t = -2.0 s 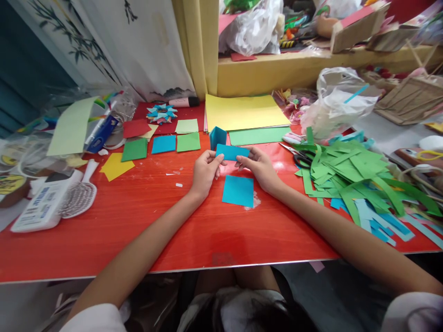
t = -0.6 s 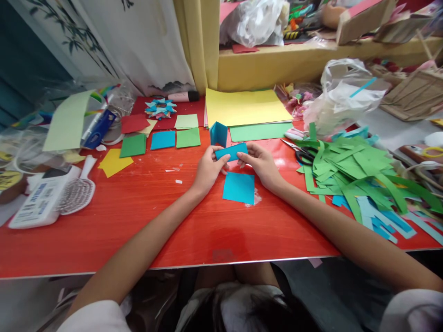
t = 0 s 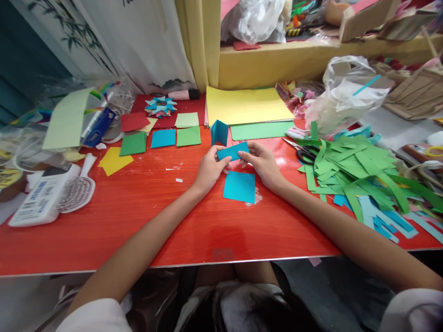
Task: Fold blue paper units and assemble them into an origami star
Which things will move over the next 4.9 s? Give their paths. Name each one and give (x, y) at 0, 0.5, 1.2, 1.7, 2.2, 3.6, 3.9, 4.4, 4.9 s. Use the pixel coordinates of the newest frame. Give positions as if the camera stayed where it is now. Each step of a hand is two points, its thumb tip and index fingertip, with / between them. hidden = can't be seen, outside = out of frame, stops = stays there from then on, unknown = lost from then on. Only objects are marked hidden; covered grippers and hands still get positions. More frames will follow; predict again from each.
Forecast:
folded blue paper square: (233, 151) (232, 150) (233, 158) (236, 163) (236, 162) (237, 165) (238, 166) (237, 176) (234, 173)
left hand: (232, 157)/(228, 152) (233, 158)/(229, 153) (232, 153)/(232, 149) (231, 155)/(234, 146) (232, 155)/(234, 146) (232, 159)/(235, 149) (233, 156)/(234, 152) (233, 156)/(230, 161) (229, 152)/(227, 157)
right hand: (240, 151)/(240, 152) (242, 150)/(242, 144) (237, 153)/(235, 156) (238, 152)/(236, 153) (239, 152)/(234, 144) (238, 152)/(242, 158) (238, 153)/(241, 160) (232, 160)/(238, 168) (232, 162)/(236, 170)

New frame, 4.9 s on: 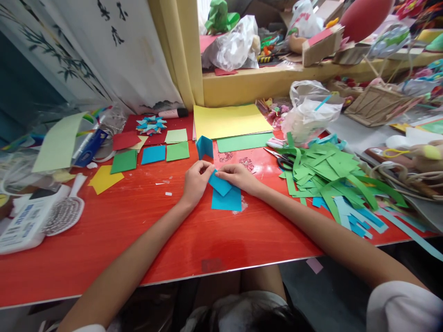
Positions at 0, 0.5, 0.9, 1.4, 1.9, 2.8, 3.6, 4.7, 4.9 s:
folded blue paper square: (219, 184) (197, 168) (213, 171) (218, 163) (210, 157) (207, 148) hidden hidden hidden
blue paper square: (227, 198) (227, 198) (227, 198) (227, 198) (227, 198) (227, 198) (214, 162) (224, 162) (224, 163)
left hand: (213, 165)/(212, 170) (186, 155)/(186, 161) (201, 157)/(203, 162) (219, 166)/(216, 169) (205, 158)/(201, 163) (217, 172)/(212, 169) (203, 159)/(198, 160) (222, 183)/(231, 180) (223, 187)/(230, 183)
right hand: (216, 174)/(222, 181) (219, 170)/(219, 177) (214, 180)/(213, 159) (221, 166)/(217, 166) (222, 164)/(220, 165) (227, 162)/(221, 161) (224, 159)/(223, 159) (231, 153)/(225, 163) (223, 162)/(221, 164)

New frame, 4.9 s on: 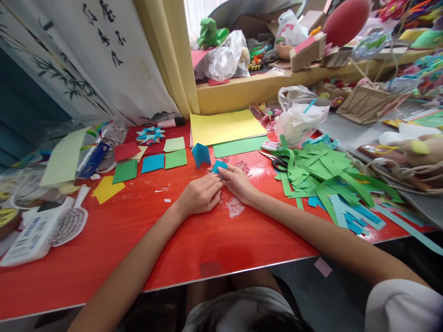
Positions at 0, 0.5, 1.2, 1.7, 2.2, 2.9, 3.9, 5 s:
blue paper square: (219, 169) (215, 181) (215, 181) (216, 181) (216, 181) (218, 181) (223, 183) (211, 168)
left hand: (219, 192)/(226, 188) (212, 174)/(216, 165) (213, 174)/(215, 166) (211, 170)/(212, 167) (212, 170)/(211, 172) (213, 172)/(209, 176) (220, 178)/(215, 183) (214, 174)/(211, 165)
right hand: (217, 168)/(216, 170) (213, 175)/(211, 173) (214, 173)/(213, 175) (215, 173)/(217, 175) (215, 172)/(218, 177) (217, 170)/(222, 176) (221, 167)/(222, 172) (214, 173)/(214, 160)

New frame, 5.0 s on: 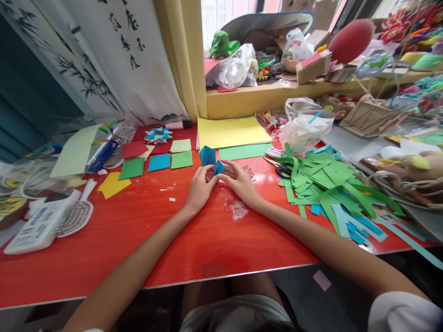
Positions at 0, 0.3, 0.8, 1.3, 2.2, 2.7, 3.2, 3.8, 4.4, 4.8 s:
blue paper square: (218, 170) (218, 170) (209, 159) hidden hidden hidden hidden hidden hidden hidden
left hand: (220, 176)/(217, 167) (217, 175)/(216, 172) (207, 165)/(198, 156) (208, 165)/(203, 157) (211, 168)/(206, 153) (210, 166)/(212, 153) (210, 166)/(211, 154) (209, 168)/(211, 151) (208, 167)/(210, 162) (204, 161)/(205, 163)
right hand: (221, 174)/(221, 162) (222, 174)/(218, 172) (210, 165)/(218, 153) (207, 165)/(207, 154) (211, 164)/(214, 155) (211, 165)/(209, 162) (211, 164)/(207, 163) (212, 169)/(208, 167) (211, 166)/(207, 167) (211, 164)/(206, 164)

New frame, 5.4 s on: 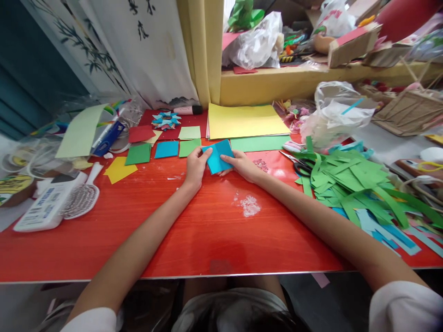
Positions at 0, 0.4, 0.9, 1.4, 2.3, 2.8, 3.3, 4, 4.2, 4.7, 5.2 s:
stack of folded blue papers: (219, 156) (222, 153) (222, 149) (229, 150) (215, 160) (220, 153) (225, 147) (221, 158) (219, 161) (220, 158) (222, 146)
left hand: (213, 148)/(211, 152) (213, 151)/(215, 145) (219, 157)/(220, 156) (222, 159)/(226, 146) (213, 149)/(208, 158) (220, 155)/(212, 162) (223, 157)/(218, 168) (220, 156)/(213, 168) (217, 153)/(213, 165) (220, 156)/(216, 164) (218, 153)/(217, 150)
right hand: (220, 156)/(216, 157) (223, 154)/(224, 146) (224, 155)/(222, 158) (225, 154)/(223, 160) (216, 165)/(216, 166) (220, 157)/(224, 162) (224, 152)/(226, 157) (219, 164)/(222, 167) (219, 166)/(223, 170) (221, 163)/(221, 166) (223, 154)/(221, 161)

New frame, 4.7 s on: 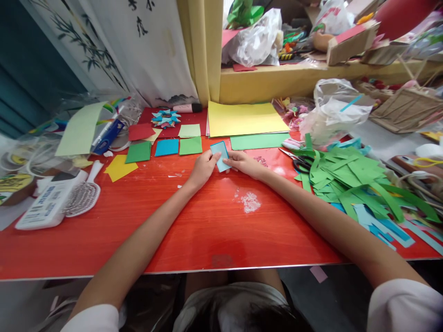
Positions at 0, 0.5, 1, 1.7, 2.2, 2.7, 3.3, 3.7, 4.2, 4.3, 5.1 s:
stack of folded blue papers: (221, 156) (223, 144) (221, 146) (224, 148) (220, 151) stops
left hand: (221, 153)/(217, 162) (219, 151)/(217, 148) (220, 155)/(221, 147) (218, 155)/(221, 141) (211, 152)/(213, 150) (214, 153)/(215, 138) (216, 152)/(212, 135) (217, 154)/(220, 142) (215, 154)/(218, 141) (215, 154)/(217, 140) (213, 151)/(211, 154)
right hand: (221, 160)/(222, 163) (224, 151)/(222, 159) (224, 157)/(219, 143) (224, 158)/(220, 151) (226, 155)/(224, 155) (231, 149)/(230, 143) (225, 155)/(226, 149) (225, 156)/(225, 148) (225, 157)/(224, 148) (225, 157)/(224, 150) (228, 150)/(233, 157)

